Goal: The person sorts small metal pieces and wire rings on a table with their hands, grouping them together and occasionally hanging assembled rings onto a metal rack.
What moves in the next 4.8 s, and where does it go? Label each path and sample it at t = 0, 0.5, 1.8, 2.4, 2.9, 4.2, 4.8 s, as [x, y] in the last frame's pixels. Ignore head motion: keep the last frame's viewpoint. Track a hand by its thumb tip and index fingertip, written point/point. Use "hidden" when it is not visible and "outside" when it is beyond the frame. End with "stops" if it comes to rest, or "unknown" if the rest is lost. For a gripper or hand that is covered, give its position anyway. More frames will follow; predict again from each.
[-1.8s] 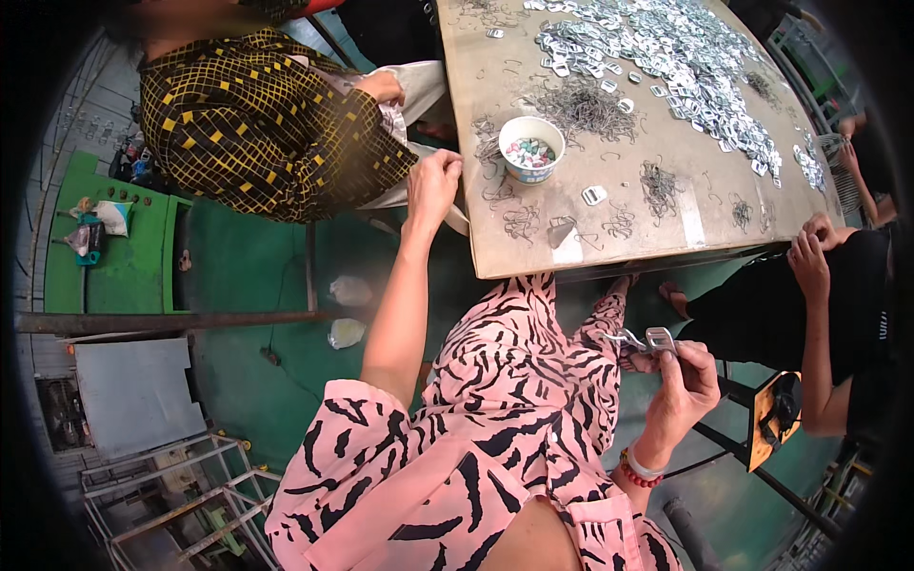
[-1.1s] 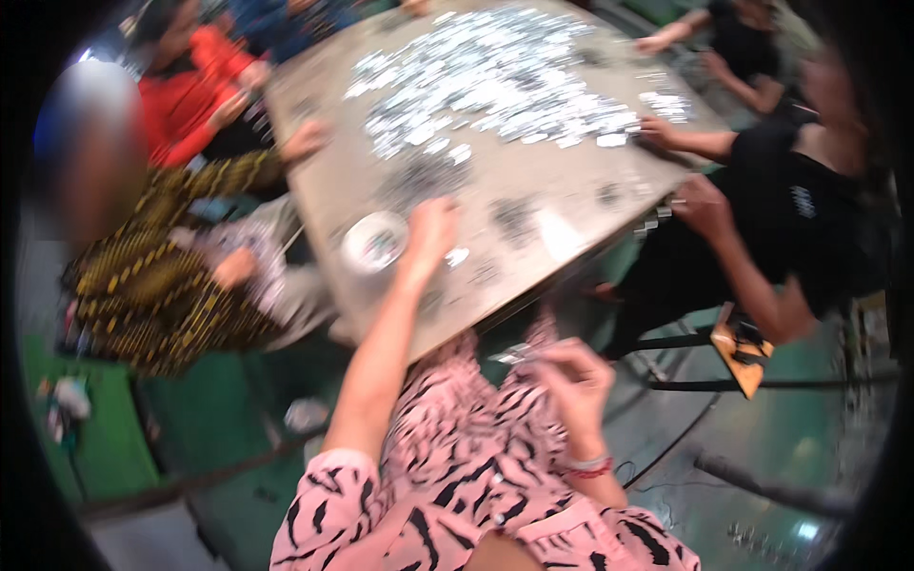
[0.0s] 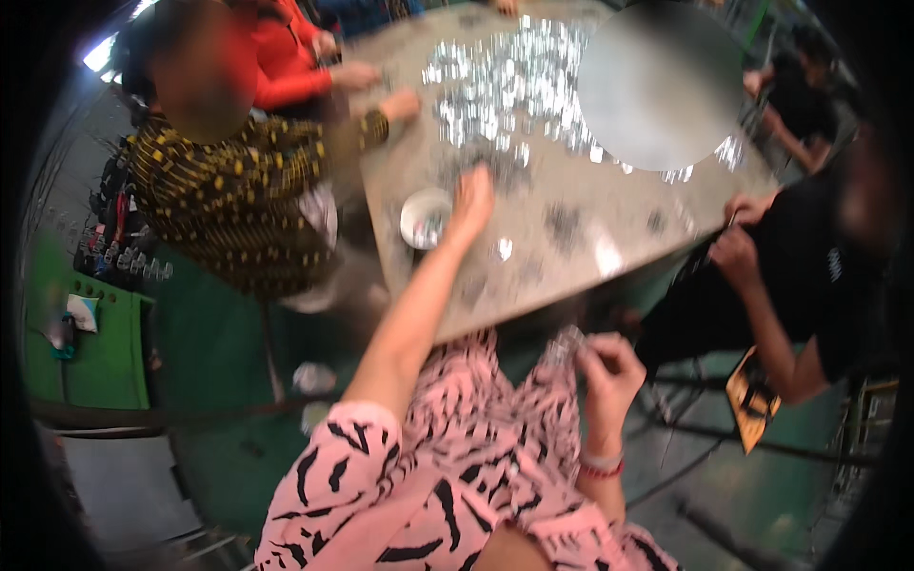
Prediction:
chain of linked metal buckles: [566, 345] [581, 355] [589, 327] [583, 324] [578, 322] [597, 292] [589, 305]
silver metal buckle: hidden hidden hidden hidden [598, 216] [601, 288] [594, 296]
left hand: [490, 178]/[486, 178] [510, 211]/[509, 206] [575, 325]/[580, 319] [575, 338]/[576, 329] [567, 323]/[571, 315] [525, 171]/[527, 167] [564, 213]/[565, 210]
right hand: [585, 352]/[590, 348] [591, 363]/[598, 354] [610, 317]/[608, 310] [603, 147]/[612, 136] [601, 218]/[603, 208] [615, 296]/[620, 288] [607, 305]/[616, 290]

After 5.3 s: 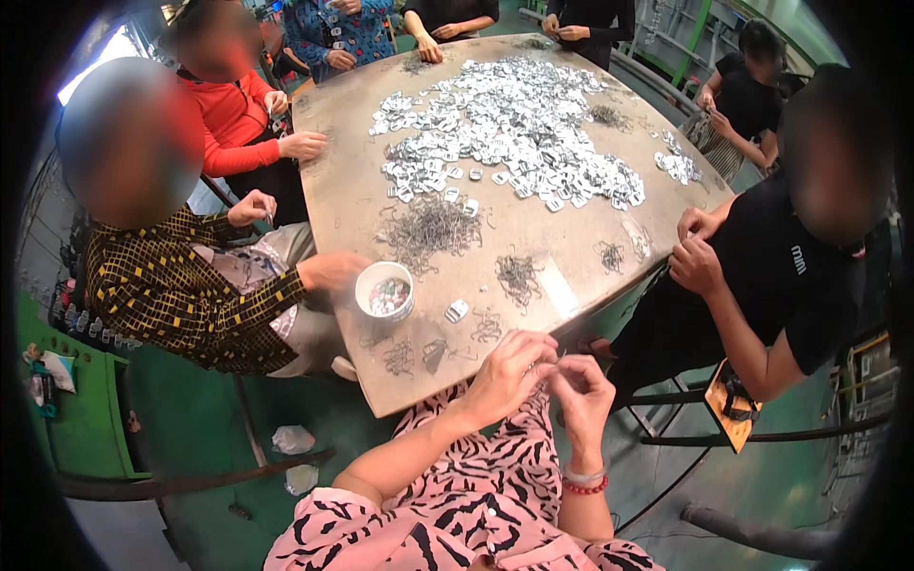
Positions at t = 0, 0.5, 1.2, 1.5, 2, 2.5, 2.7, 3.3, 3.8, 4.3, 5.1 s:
silver metal buckle: hidden [555, 207] [544, 331] [548, 346] [548, 355] [553, 354] [554, 357] hidden hidden hidden hidden
left hand: [550, 369]/[548, 359] [535, 381]/[533, 372] [537, 369]/[534, 360] [537, 367]/[533, 360] [479, 243]/[474, 244] [464, 236]/[469, 230] [529, 311]/[529, 303] [547, 369]/[546, 358] [536, 381]/[534, 370] [526, 391]/[524, 379] [544, 382]/[539, 375]
right hand: [555, 373]/[558, 365] [565, 213]/[555, 200] [557, 334]/[560, 314] [560, 356]/[563, 341] [566, 362]/[567, 353] [566, 360]/[568, 351] [565, 363]/[567, 354] [559, 376]/[564, 364] [503, 206]/[506, 185] [533, 197]/[531, 198] [562, 371]/[564, 354]

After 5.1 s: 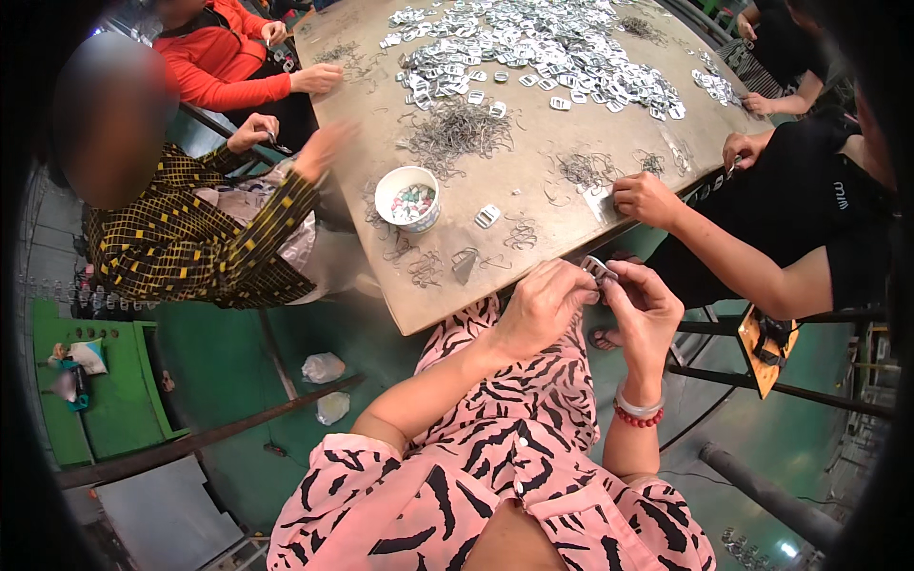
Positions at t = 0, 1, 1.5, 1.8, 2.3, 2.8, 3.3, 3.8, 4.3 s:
chain of linked metal buckles: [594, 278] [573, 285] [555, 299] [560, 305] [575, 283] [592, 264] [582, 270] [572, 276] [583, 276]
silver metal buckle: [596, 268] [571, 283] [559, 288] [567, 302] hidden hidden hidden hidden hidden
silver metal buckle: [560, 103] [560, 103] [560, 103] [560, 103] [560, 103] [560, 103] [560, 105] [568, 193] [586, 266]
left hand: [588, 294]/[583, 286] [536, 159]/[531, 154] [543, 153]/[544, 149] [536, 153]/[537, 143] [580, 250]/[580, 239] [585, 265]/[586, 251] [570, 289]/[567, 279] [565, 278]/[566, 270] [573, 291]/[569, 284]
right hand: [607, 282]/[610, 264] [584, 294]/[587, 281] [575, 297]/[577, 285] [580, 308]/[582, 297] [599, 277]/[607, 261] [603, 269]/[604, 258] [566, 111]/[557, 94] [582, 202]/[581, 183] [596, 279]/[599, 263]

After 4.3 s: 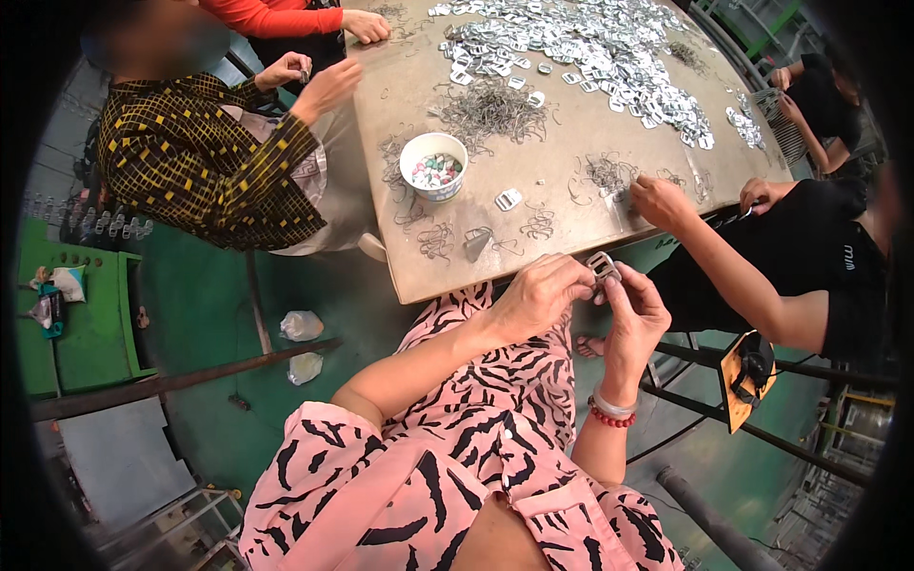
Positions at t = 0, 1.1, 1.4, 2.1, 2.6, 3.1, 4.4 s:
chain of linked metal buckles: [597, 277] [593, 280] [584, 292] [607, 284] [599, 289] [571, 294] [592, 276]
silver metal buckle: [508, 198] [508, 198] [508, 198] [508, 198] [508, 198] [508, 198] [602, 260]
left hand: [584, 289]/[583, 282] [525, 121]/[528, 113] [531, 135]/[538, 125] [593, 285]/[595, 275] [589, 301]/[586, 289] [560, 296]/[563, 286] [574, 281]/[577, 273]
right hand: [608, 282]/[615, 267] [612, 289]/[620, 274] [612, 292]/[620, 277] [609, 287]/[617, 275] [600, 296]/[608, 292] [564, 236]/[554, 221] [610, 273]/[617, 261]

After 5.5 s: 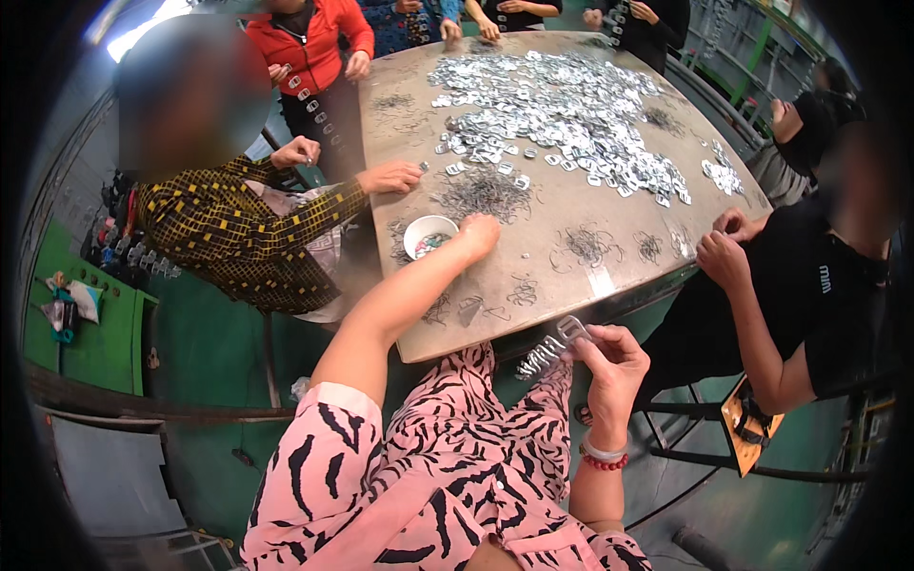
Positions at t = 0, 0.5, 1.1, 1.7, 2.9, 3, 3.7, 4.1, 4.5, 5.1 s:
chain of linked metal buckles: [550, 351] [557, 352] [576, 327] [546, 324] [550, 319] [550, 320] [552, 362] [555, 365] [557, 355] [558, 356]
silver metal buckle: hidden hidden hidden [594, 181] [576, 299] [575, 303] [568, 347] [593, 338] [604, 337] [602, 332]
left hand: [485, 234]/[485, 234] [551, 264]/[552, 260] [566, 329]/[572, 318] [547, 351]/[549, 340] [545, 297]/[544, 286] [537, 276]/[536, 267] [486, 192]/[489, 183] [425, 183]/[434, 171] [407, 304]/[405, 298] [378, 302]/[383, 297]
right hand: [583, 339]/[589, 329] [583, 348]/[587, 338] [619, 306]/[615, 298] [604, 182]/[594, 171] [585, 307]/[590, 293] [585, 310]/[590, 296] [584, 360]/[589, 345] [603, 352]/[609, 336] [612, 350]/[619, 332] [610, 345]/[616, 328]

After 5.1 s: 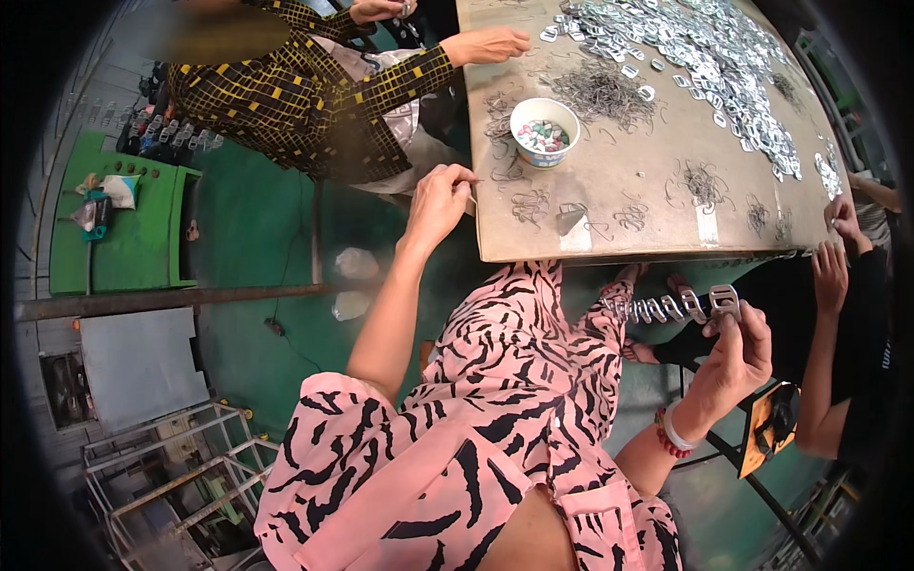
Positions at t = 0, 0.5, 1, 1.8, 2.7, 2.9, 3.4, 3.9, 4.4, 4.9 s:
chain of linked metal buckles: [671, 307] [664, 293] [680, 314] [676, 290] [664, 282] [670, 276] [677, 285] [676, 283] hidden hidden
silver metal buckle: [724, 300] [718, 297] [711, 305] [694, 288] [691, 275] [697, 266] hidden hidden hidden hidden
left hand: [465, 184]/[470, 178] [500, 170]/[501, 160] [590, 159]/[591, 150] [583, 124]/[578, 122] [693, 194]/[690, 192] [703, 246]/[704, 239] [685, 278]/[691, 270] [680, 273]/[685, 267] [655, 278]/[662, 273] [654, 294]/[656, 288]
right hand: [726, 316]/[740, 302] [721, 314]/[735, 300] [714, 323]/[728, 312] [698, 307]/[712, 293] [700, 292]/[712, 279] [704, 279]/[712, 266] [696, 282]/[701, 273] [689, 289]/[694, 282] [723, 154]/[717, 148] [717, 135]/[717, 131]

